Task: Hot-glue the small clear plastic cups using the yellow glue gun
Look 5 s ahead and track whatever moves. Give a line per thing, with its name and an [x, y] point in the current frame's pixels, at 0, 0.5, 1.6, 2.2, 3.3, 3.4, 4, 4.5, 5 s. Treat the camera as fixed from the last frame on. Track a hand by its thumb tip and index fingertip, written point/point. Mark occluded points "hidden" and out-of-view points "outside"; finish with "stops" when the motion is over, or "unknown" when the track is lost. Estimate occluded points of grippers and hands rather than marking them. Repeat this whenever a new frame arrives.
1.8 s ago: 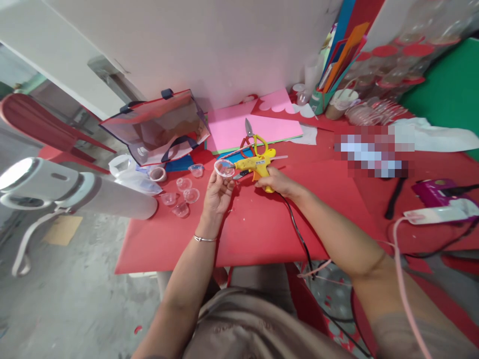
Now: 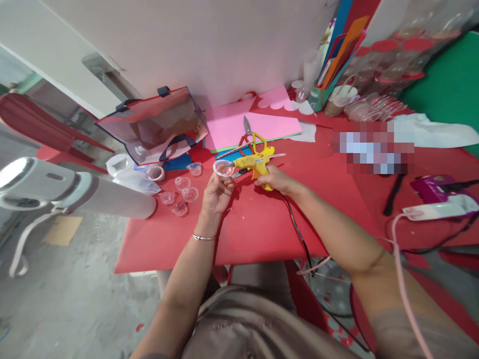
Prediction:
left hand: [219, 171]/[221, 168] [219, 170]/[221, 167] [218, 169]/[222, 168] [221, 170]/[221, 165] [229, 177]/[219, 160] [228, 177]/[219, 161] [228, 176]/[220, 161] [229, 177]/[223, 164] [233, 184]/[228, 173]

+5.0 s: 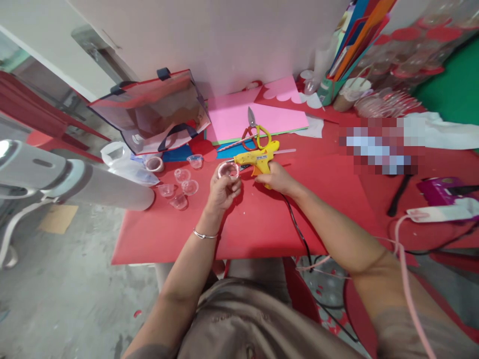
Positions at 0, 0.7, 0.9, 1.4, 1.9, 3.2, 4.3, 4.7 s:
yellow hot glue gun: [260, 157] [261, 154] [260, 156] [257, 159] [257, 160] [257, 161] [256, 163] [253, 165]
small clear plastic cup: [228, 172] [223, 169] [218, 166] [218, 167] [218, 166] [221, 168] [221, 171] [219, 172]
left hand: [236, 178]/[231, 167] [232, 171]/[224, 161] [228, 170]/[219, 157] [227, 174]/[217, 161] [227, 172]/[217, 161] [210, 160]/[219, 161] [209, 159]/[220, 164] [209, 161]/[218, 165]
right hand: [256, 180]/[252, 174] [254, 175]/[257, 169] [251, 176]/[257, 175] [246, 172]/[250, 178] [246, 172]/[253, 179] [246, 172]/[255, 180] [249, 175]/[257, 181] [247, 178]/[257, 183]

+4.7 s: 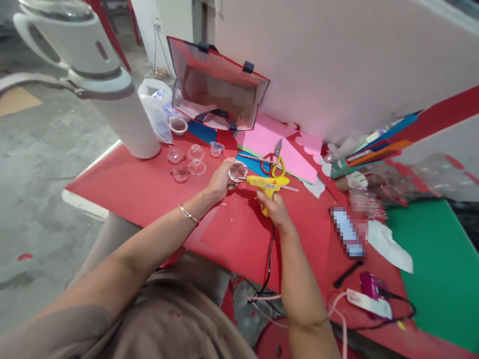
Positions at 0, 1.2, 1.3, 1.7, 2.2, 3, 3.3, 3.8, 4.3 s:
yellow hot glue gun: [268, 184] [267, 189] [267, 190] [266, 192] [264, 196] stops
small clear plastic cup: [238, 172] [245, 162] [246, 162] [246, 164] stops
left hand: [238, 158]/[241, 166] [241, 158]/[245, 156] [241, 159]/[245, 156] [242, 159]/[246, 157] stops
right hand: [257, 192]/[260, 201] [259, 193]/[264, 187] [260, 194]/[264, 187] [263, 195]/[263, 188] stops

